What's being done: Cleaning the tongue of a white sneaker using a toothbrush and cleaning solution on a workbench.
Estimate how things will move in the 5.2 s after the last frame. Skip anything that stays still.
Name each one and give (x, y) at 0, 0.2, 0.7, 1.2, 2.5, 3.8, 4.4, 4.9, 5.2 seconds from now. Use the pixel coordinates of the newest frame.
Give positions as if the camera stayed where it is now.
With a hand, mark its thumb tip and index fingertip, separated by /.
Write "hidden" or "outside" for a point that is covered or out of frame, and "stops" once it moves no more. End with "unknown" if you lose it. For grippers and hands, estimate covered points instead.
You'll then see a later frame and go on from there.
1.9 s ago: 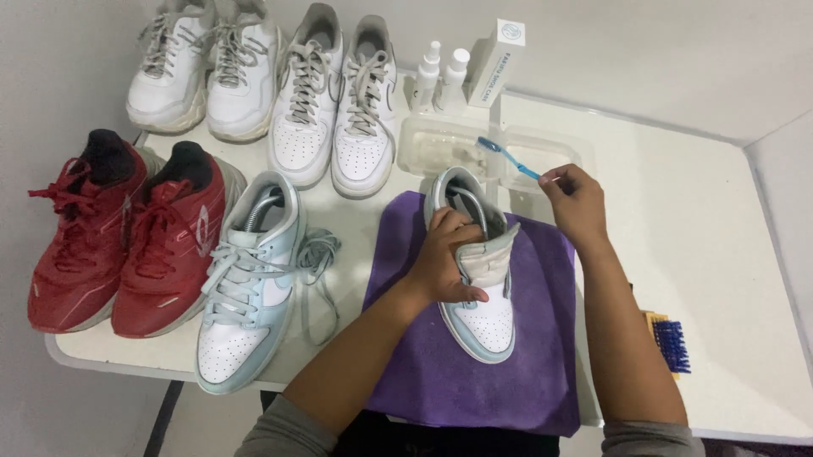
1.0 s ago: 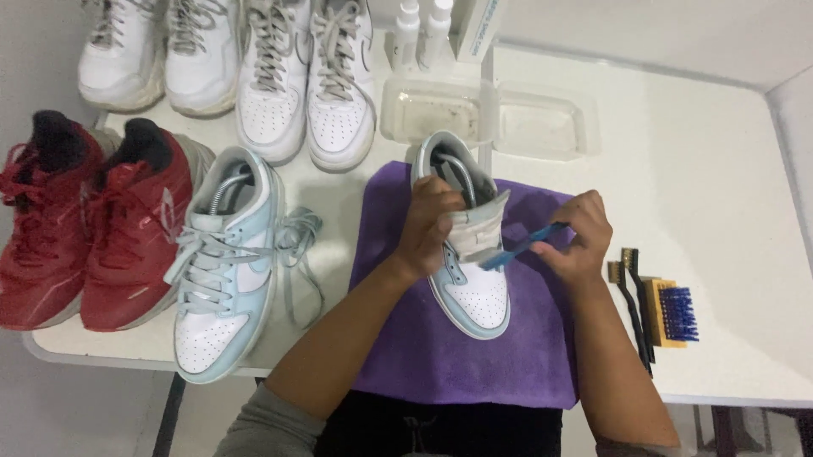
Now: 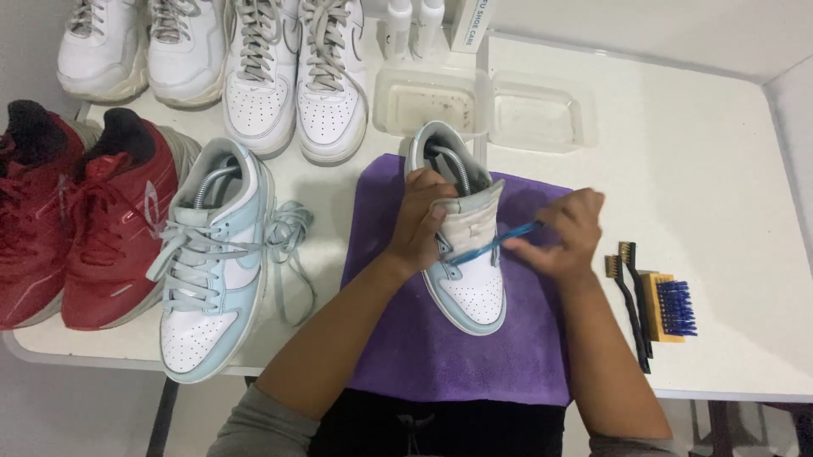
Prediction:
blue toothbrush: (500, 240) (532, 211) (496, 234) (530, 206) (518, 221) (494, 222) (501, 214) (510, 200) (513, 199)
left hand: (436, 200)/(457, 216) (435, 199)/(456, 217) (436, 200)/(458, 217) (437, 199)/(457, 217) (438, 199)/(459, 214) (429, 219)/(457, 224) (479, 248)/(460, 215) (487, 231)/(465, 210) (481, 221)/(463, 209)
right hand: (503, 240)/(542, 219) (528, 221)/(563, 206) (497, 233)/(533, 216) (524, 216)/(558, 204) (512, 225)/(542, 207) (496, 227)/(536, 216) (503, 221)/(541, 211) (510, 209)/(543, 204) (513, 208)/(545, 203)

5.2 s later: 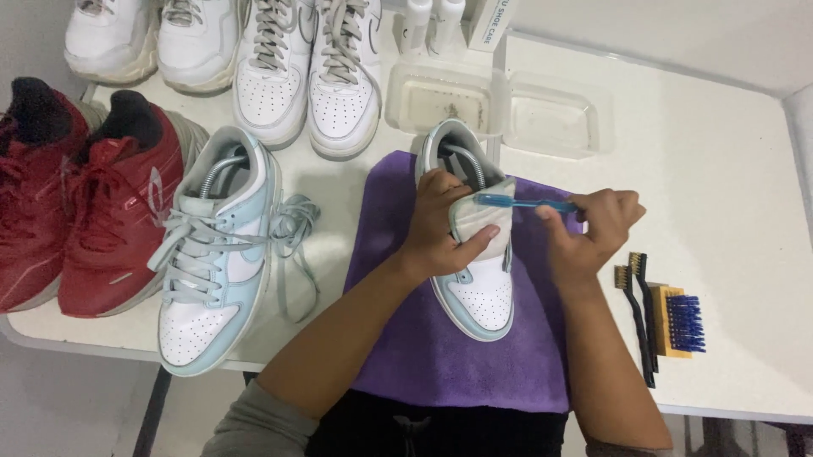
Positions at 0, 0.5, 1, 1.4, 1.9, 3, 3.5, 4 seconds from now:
blue toothbrush: (528, 203) (501, 221) (539, 202) (543, 199) (510, 219) (528, 199) (535, 207) (547, 193)
left hand: (495, 224)/(477, 211) (494, 222)/(475, 214) (458, 250)/(473, 219) (455, 242)/(471, 226) (471, 240)/(471, 216) (487, 230)/(482, 204) (486, 226)/(481, 209) (483, 222)/(482, 208)
right hand: (528, 213)/(560, 209) (510, 223)/(540, 211) (535, 211)/(554, 207) (539, 207)/(557, 202) (516, 216)/(541, 208) (523, 200)/(553, 206) (549, 208)/(553, 206) (550, 201)/(557, 202)

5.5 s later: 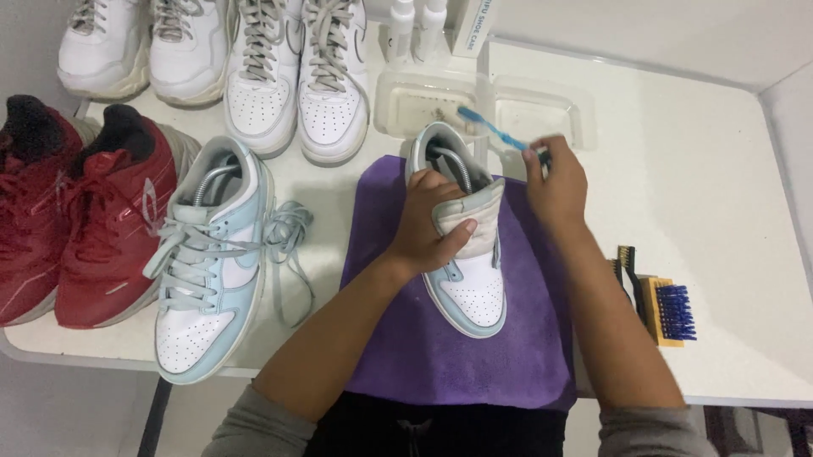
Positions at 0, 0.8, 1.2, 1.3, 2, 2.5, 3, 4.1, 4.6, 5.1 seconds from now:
blue toothbrush: (502, 135) (441, 121) (468, 75) (471, 77) (432, 112) (455, 105) (475, 112) (510, 138) (522, 149) (561, 186)
left hand: (476, 224)/(469, 216) (477, 221)/(467, 215) (475, 223)/(471, 205) (475, 223)/(472, 204) (475, 222)/(467, 216) (475, 221)/(467, 216) (475, 222)/(470, 213) (477, 220)/(469, 214) (476, 222)/(469, 214) (455, 207)/(464, 213)
right hand: (526, 151)/(535, 148) (474, 118)/(473, 119) (509, 86)/(511, 95) (511, 86)/(513, 93) (464, 114)/(464, 110) (493, 108)/(490, 104) (514, 107)/(511, 101) (538, 149)/(542, 147) (551, 166)/(555, 164) (573, 186)/(572, 192)

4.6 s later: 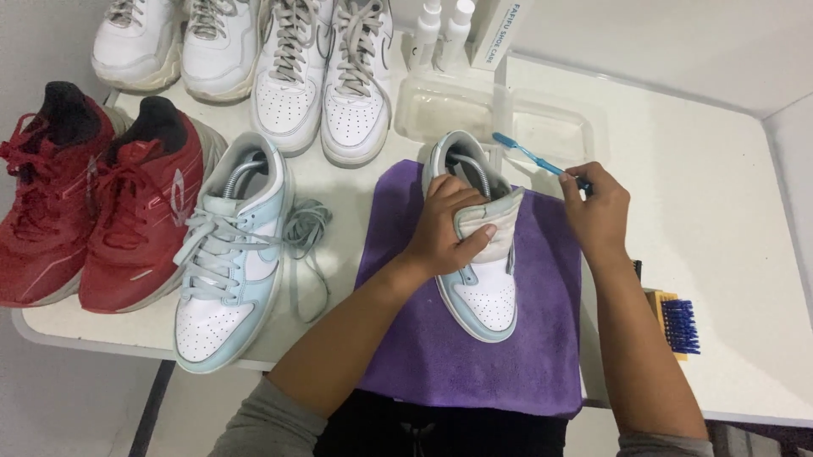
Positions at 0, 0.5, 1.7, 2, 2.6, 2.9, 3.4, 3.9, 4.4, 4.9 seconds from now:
blue toothbrush: (537, 160) (575, 197) (515, 239) (525, 226) (514, 218) (511, 216) (506, 213) (514, 207) (529, 204) (521, 213)
left hand: (496, 226)/(488, 219) (476, 211)/(482, 218) (465, 206)/(484, 221) (465, 202)/(484, 217) (484, 217)/(504, 192) (484, 215)/(504, 189) (483, 218)/(505, 193) (481, 222)/(500, 193) stops
right hand: (565, 177)/(569, 175) (587, 197)/(585, 203) (512, 243)/(549, 223) (527, 230)/(560, 215) (526, 215)/(553, 211) (523, 216)/(552, 213) (513, 214)/(540, 213) (518, 211)/(544, 212) (531, 208)/(558, 209) (536, 213)/(541, 203)

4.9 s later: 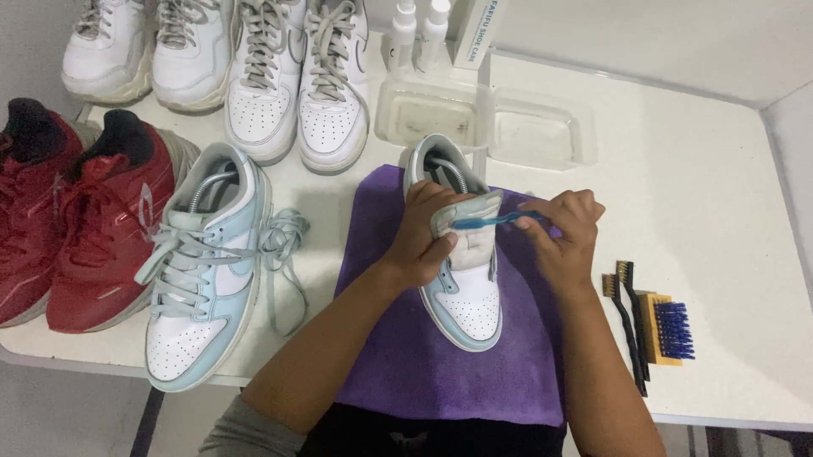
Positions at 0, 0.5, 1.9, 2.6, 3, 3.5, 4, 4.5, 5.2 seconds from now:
blue toothbrush: (502, 218) (519, 209) (500, 221) (509, 215) (494, 215) (499, 211) (506, 216) (486, 223) (505, 214)
left hand: (454, 232)/(478, 200) (457, 234)/(478, 203) (454, 231)/(472, 211) (459, 228)/(470, 214) (455, 228)/(468, 215) (455, 228)/(470, 213) stops
right hand: (516, 218)/(523, 207) (525, 212)/(541, 207) (512, 219)/(530, 209) (513, 214)/(533, 209) (503, 217)/(524, 213) (511, 213)/(531, 212) (511, 219)/(532, 213) (497, 225)/(520, 218) (521, 219)/(543, 213)

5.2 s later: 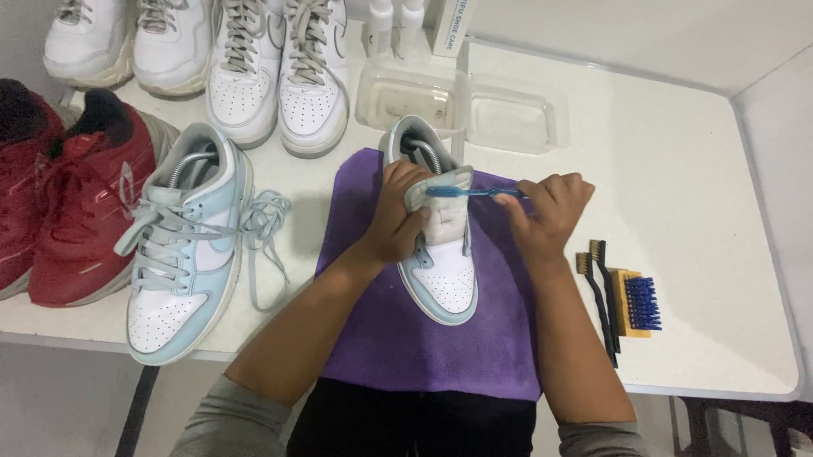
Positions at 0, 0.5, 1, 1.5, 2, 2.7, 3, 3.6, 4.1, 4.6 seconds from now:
blue toothbrush: (480, 192) (457, 206) (468, 197) (488, 191) (467, 204) (486, 195) (489, 199) (489, 191) (476, 205) (500, 193)
left hand: (429, 205)/(449, 187) (417, 195)/(445, 199) (418, 199)/(443, 190) (423, 203)/(447, 187) (422, 204)/(446, 187) (426, 204)/(455, 182) (427, 204)/(449, 189) (425, 204)/(436, 204) (423, 201)/(440, 195) (438, 206)/(437, 204)
right hand: (494, 195)/(517, 191) (477, 205)/(501, 198) (479, 200)/(507, 196) (492, 199)/(517, 195) (480, 201)/(504, 198) (491, 197)/(514, 194) (493, 199)/(514, 195) (493, 197)/(513, 194) (488, 202)/(507, 196) (507, 193)/(521, 191)

